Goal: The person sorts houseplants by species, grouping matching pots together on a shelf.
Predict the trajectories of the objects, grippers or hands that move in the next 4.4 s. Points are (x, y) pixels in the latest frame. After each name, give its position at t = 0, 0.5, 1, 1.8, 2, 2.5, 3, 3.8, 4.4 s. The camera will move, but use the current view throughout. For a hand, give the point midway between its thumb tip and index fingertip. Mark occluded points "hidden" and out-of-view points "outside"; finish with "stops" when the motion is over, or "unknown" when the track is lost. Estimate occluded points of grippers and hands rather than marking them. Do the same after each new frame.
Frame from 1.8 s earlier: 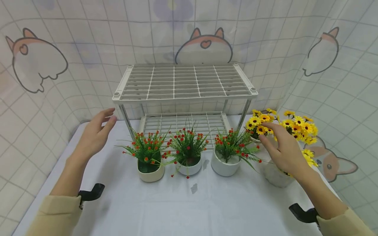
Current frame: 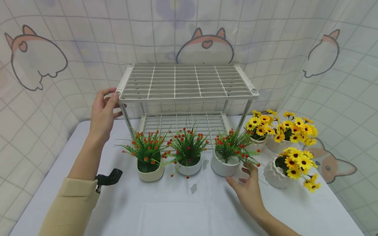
red flowers in tall white pot: (227, 158) (227, 158) (227, 158) (234, 150) (236, 145) (230, 129) (214, 100) (180, 69) (157, 62)
right hand: (233, 166) (226, 158) (225, 157) (229, 150) (229, 148) (225, 133) (210, 106) (177, 76) (159, 69)

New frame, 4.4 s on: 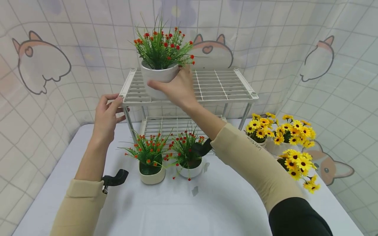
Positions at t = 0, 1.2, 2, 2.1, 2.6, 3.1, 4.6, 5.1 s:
red flowers in tall white pot: (160, 66) (147, 59) stops
red flowers in round white pot: (189, 158) (189, 158) (189, 158) (189, 158) (189, 158) (189, 158) (195, 156) (206, 148)
right hand: (161, 73) (160, 78) (191, 119) (196, 124) (212, 142) (202, 159) (198, 158) (208, 151)

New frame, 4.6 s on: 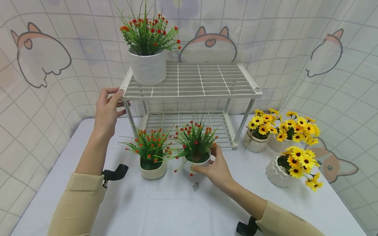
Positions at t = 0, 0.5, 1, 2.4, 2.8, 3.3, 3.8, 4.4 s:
red flowers in round white pot: (196, 152) (207, 145) (212, 131) (205, 64) (199, 60) (193, 57) stops
right hand: (199, 154) (209, 147) (214, 131) (208, 72) (202, 69) (195, 64) (198, 68) (202, 68)

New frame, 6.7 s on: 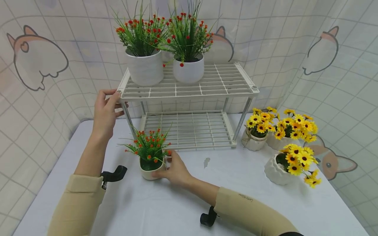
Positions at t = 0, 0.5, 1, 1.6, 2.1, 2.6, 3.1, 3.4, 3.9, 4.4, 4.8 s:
orange-red flowers in cream 'Life' pot: (152, 159) (158, 158) (159, 158) (161, 158) (162, 159) (172, 157) (184, 148) (189, 141) (202, 128) (220, 107) (234, 82)
right hand: (159, 160) (170, 158) (162, 160) (166, 159) (167, 159) (178, 157) (190, 150) (196, 145) (209, 134) (227, 116) (238, 92)

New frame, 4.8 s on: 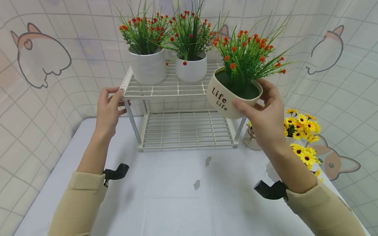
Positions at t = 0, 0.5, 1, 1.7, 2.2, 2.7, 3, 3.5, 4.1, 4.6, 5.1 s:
orange-red flowers in cream 'Life' pot: (237, 81) (244, 66) (243, 59) (236, 57) (232, 55) stops
right hand: (242, 91) (248, 72) (245, 64) (238, 63) (236, 61) (240, 67) (248, 71) (259, 90) (256, 133) (251, 157) (257, 169)

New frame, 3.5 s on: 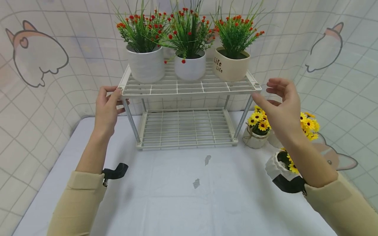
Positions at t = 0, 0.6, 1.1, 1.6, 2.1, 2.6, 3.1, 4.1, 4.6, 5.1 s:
right hand: (258, 88) (255, 132) (251, 155) (256, 168) (270, 174) (283, 170) (283, 165) (286, 160) stops

